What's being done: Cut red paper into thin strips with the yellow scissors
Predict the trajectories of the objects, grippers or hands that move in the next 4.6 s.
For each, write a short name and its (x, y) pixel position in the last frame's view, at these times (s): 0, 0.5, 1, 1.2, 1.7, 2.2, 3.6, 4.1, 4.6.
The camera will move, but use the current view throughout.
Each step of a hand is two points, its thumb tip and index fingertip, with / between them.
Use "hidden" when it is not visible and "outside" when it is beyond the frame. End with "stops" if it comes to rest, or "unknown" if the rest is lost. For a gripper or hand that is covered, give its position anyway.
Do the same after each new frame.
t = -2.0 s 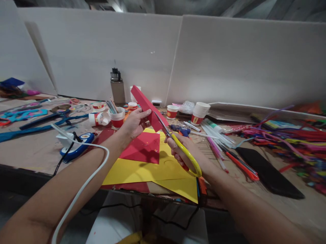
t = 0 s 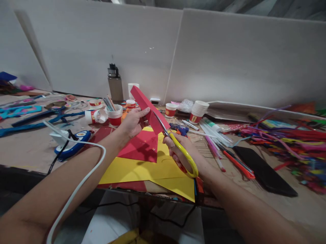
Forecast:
left hand: (150, 108)/(150, 109) (148, 105)/(148, 107) (149, 106)/(149, 108) (149, 106)/(149, 108) (146, 103)/(145, 105) (142, 101)/(142, 103) (145, 103)/(144, 101) (150, 107)/(149, 106) (150, 107)/(149, 108)

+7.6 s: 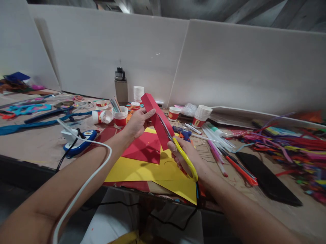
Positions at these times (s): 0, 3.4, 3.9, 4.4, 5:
red paper strip: (158, 119) (160, 124) stops

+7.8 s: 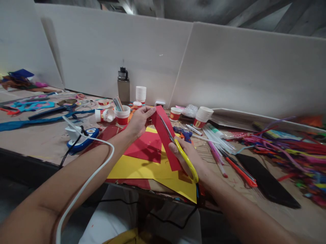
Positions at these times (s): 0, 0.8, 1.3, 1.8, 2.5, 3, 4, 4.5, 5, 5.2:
red paper strip: (165, 136) (166, 138) (166, 139) (167, 141) (169, 142) stops
left hand: (157, 108)/(153, 112) (158, 108)/(153, 113) (157, 107)/(154, 112) (159, 109)/(155, 114) (157, 109)/(155, 113) (159, 111)/(156, 115) stops

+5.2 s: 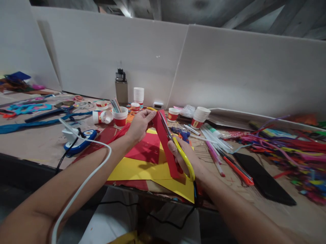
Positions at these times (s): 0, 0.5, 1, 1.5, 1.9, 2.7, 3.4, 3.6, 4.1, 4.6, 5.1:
yellow and red handled scissors: (179, 148) (178, 148) (178, 148) (180, 145) (177, 151) (163, 166) stops
red paper strip: (166, 144) (168, 145) (168, 147) (165, 144) (155, 128) (160, 124) (174, 138) (172, 125) (149, 112) (157, 116) (158, 122)
red paper strip: hidden hidden hidden (172, 149) (158, 128) (161, 125) (152, 155) stops
left hand: (158, 112)/(155, 116) (159, 113)/(157, 117) (159, 113)/(156, 117) (154, 112)/(152, 116) (136, 100)/(134, 106) (145, 109)/(142, 109) (153, 118)/(151, 118) (163, 121)/(163, 131) (152, 109)/(148, 112) (158, 115)/(156, 113) (164, 121)/(164, 124)
right hand: (167, 143)/(170, 148) (166, 143)/(172, 150) (166, 144)/(172, 150) (170, 137)/(173, 147) (167, 146)/(171, 150) (172, 147)/(176, 144) (172, 130)/(170, 134) (170, 125)/(169, 131) (171, 132)/(171, 137) (174, 130)/(177, 119) (172, 131)/(172, 128)

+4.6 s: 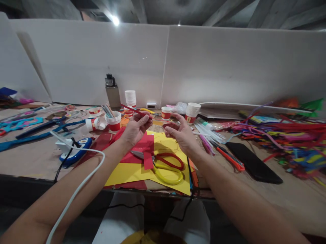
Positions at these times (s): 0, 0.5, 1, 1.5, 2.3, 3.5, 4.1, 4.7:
red paper strip: (148, 117) (149, 122) (152, 124) (148, 125) (143, 125) (141, 125) (140, 127) (143, 128)
left hand: (148, 116)/(147, 114) (156, 121)/(156, 124) (157, 123)/(159, 124) (163, 128)/(162, 125) (160, 124)/(157, 124) (163, 127)/(158, 124) (163, 126)/(160, 126) (162, 126)/(157, 126)
right hand: (165, 128)/(168, 117) (164, 130)/(164, 127) (165, 129)/(166, 126) (167, 125)/(169, 128) (169, 123)/(173, 125) (171, 123)/(174, 126) (171, 123)/(175, 127) (166, 127)/(175, 120)

